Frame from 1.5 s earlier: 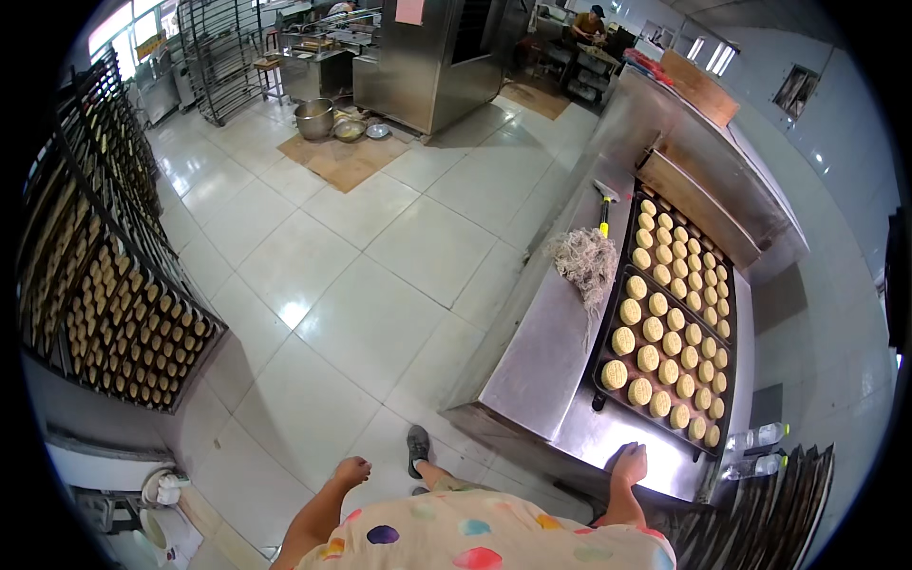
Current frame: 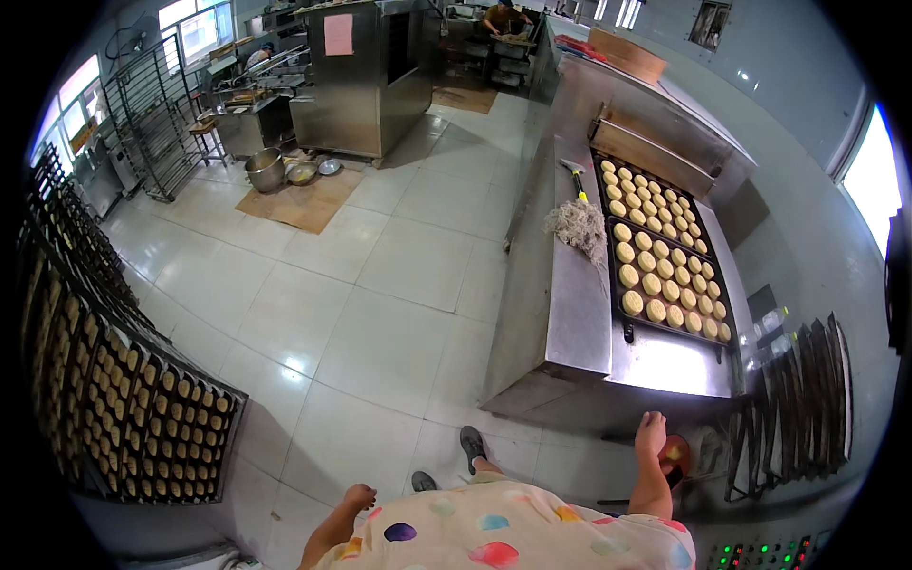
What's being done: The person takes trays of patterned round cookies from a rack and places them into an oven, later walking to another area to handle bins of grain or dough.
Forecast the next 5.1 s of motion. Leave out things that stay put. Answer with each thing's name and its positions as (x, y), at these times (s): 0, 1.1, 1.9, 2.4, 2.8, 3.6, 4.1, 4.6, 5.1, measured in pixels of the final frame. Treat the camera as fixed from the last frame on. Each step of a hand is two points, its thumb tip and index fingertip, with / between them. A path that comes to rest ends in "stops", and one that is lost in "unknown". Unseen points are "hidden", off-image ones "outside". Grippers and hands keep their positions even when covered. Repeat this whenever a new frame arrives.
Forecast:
black baking tray of patterned round cookies: hidden hidden hidden (78, 407) (78, 407) (78, 407) (82, 418) (98, 460) (175, 518)
left hand: (376, 490)/(373, 496) (416, 469)/(413, 473) (411, 484)/(408, 490) (403, 527)/(404, 530) (286, 550)/(291, 546) (92, 482)/(94, 476) (93, 474)/(93, 470) unknown
right hand: (648, 414)/(651, 417) (630, 422)/(626, 428) (566, 430)/(565, 437) (502, 427)/(505, 430) (362, 452)/(363, 454) (104, 359)/(106, 358) (107, 353)/(108, 347) (163, 422)/(162, 411) (290, 521)/(288, 500)

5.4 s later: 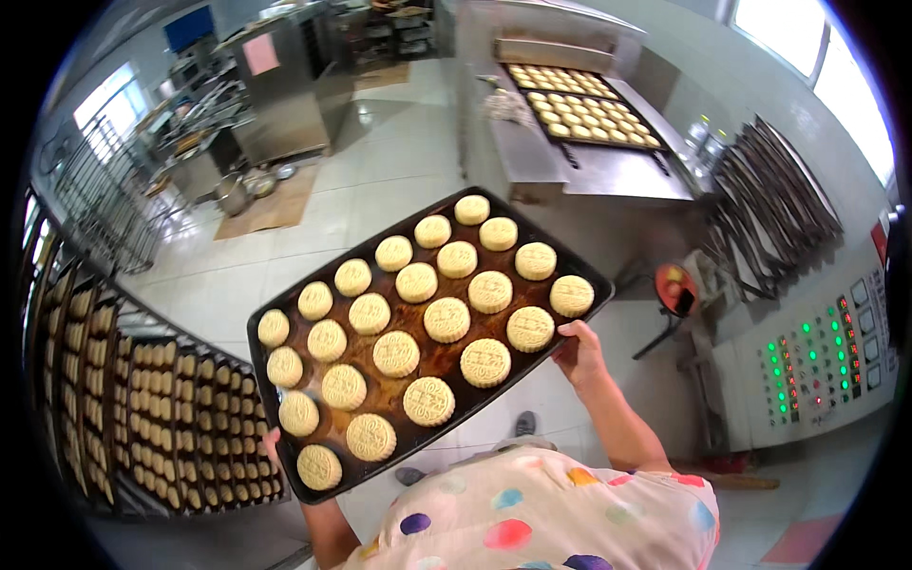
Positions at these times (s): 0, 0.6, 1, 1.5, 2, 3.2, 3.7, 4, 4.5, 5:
black baking tray of patterned round cookies: (416, 336) (626, 238) (583, 249) (594, 237) (588, 242) (580, 237) (588, 239) (587, 240) (575, 239) (580, 239)
left hand: (279, 432)/(302, 401) (508, 234)/(534, 227) (467, 244)/(501, 239) (470, 245)/(499, 242) (463, 288)/(472, 295) (463, 276)/(466, 288) (471, 267)/(473, 280) (474, 269)/(476, 282) (466, 270)/(468, 285) (469, 266)/(468, 281)
right hand: (562, 328)/(558, 320) (720, 316)/(715, 310) (705, 327)/(701, 323) (686, 313)/(677, 303) (667, 310)/(656, 299) (627, 294)/(613, 259) (594, 403)/(569, 332) (545, 426)/(501, 379) (533, 435)/(495, 395) (523, 440)/(491, 405)

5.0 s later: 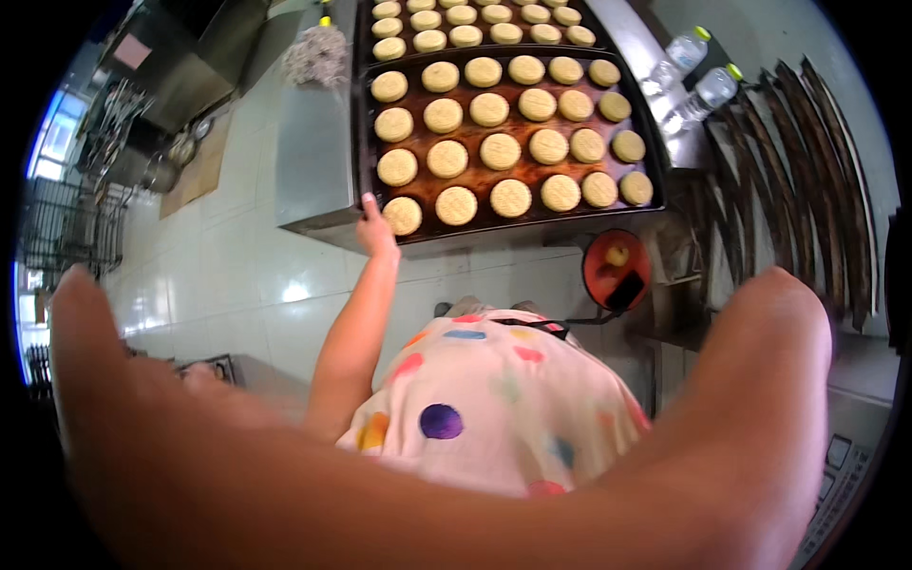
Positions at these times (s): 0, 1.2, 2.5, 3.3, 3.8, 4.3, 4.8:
black baking tray of patterned round cookies: (503, 137) (497, 137) (537, 182) (525, 170) (534, 179) (550, 171) (547, 176)
left hand: (363, 194)/(374, 209) (355, 190)/(362, 210) (407, 224)/(416, 242) (385, 220)/(398, 237) (401, 265)/(421, 269) (450, 274)/(446, 268) (452, 272)/(450, 274)
right hand: (332, 493)/(237, 477) (278, 475)/(222, 447) (225, 502)/(205, 478) (345, 430)/(354, 395) (644, 286)/(638, 286) (656, 252)/(653, 245) (649, 251)/(646, 242)

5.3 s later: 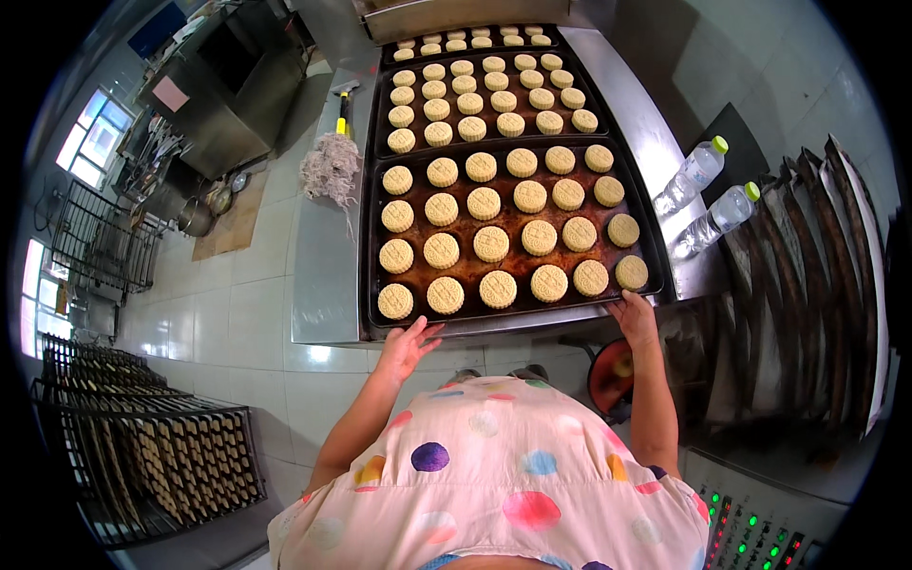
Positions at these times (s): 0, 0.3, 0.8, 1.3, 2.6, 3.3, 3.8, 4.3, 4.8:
left hand: (423, 320)/(421, 324) (421, 320)/(418, 322) (421, 317)/(424, 323) (425, 320)/(432, 326) (428, 331)/(434, 336) (427, 334)/(438, 340) (426, 337)/(437, 343) stops
right hand: (627, 292)/(621, 284) (623, 294)/(624, 284) (623, 292)/(624, 288) (626, 291)/(623, 293) (630, 295)/(623, 302) (635, 303)/(625, 302) (635, 307)/(626, 306) stops

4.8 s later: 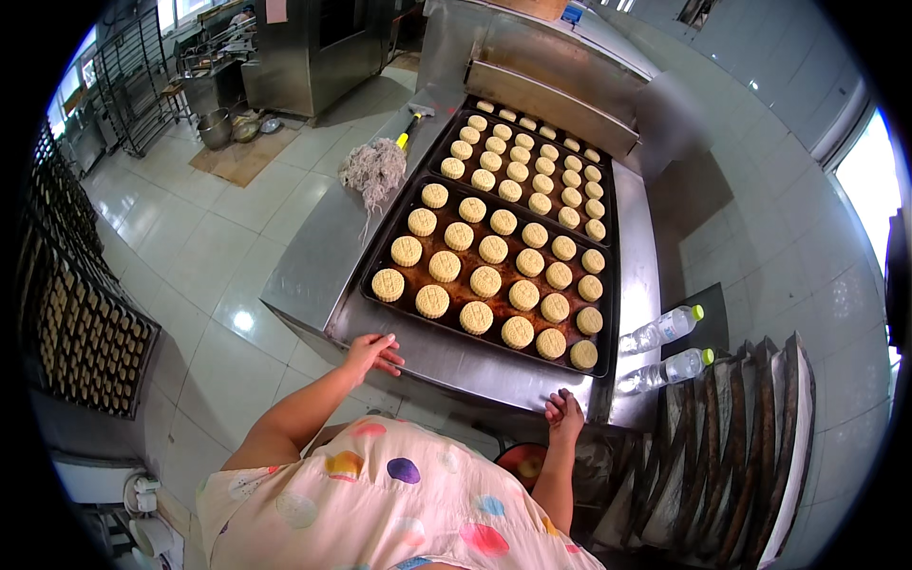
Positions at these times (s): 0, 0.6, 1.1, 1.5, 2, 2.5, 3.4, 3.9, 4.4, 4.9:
left hand: (391, 336)/(395, 348) (391, 339)/(395, 352) (390, 342)/(394, 354) (388, 345)/(393, 355) (388, 347)/(393, 357) (388, 348)/(393, 359) (388, 352)/(392, 362) stops
right hand: (573, 394)/(564, 392) (573, 397)/(564, 395) (572, 400)/(563, 398) (571, 401)/(563, 399) (571, 403)/(562, 400) (570, 405)/(561, 402) (569, 408)/(560, 405) stops

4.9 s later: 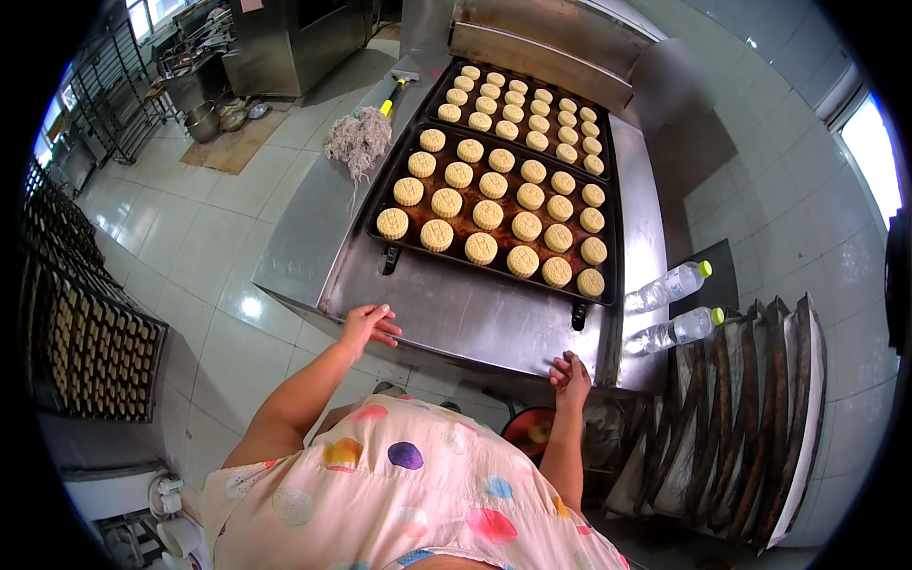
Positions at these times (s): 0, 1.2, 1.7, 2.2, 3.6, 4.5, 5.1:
left hand: (386, 307)/(392, 317) (385, 310)/(391, 321) (385, 312)/(391, 322) (383, 313)/(389, 324) (379, 317)/(383, 328) (394, 305)/(400, 315) (426, 234)/(431, 242)

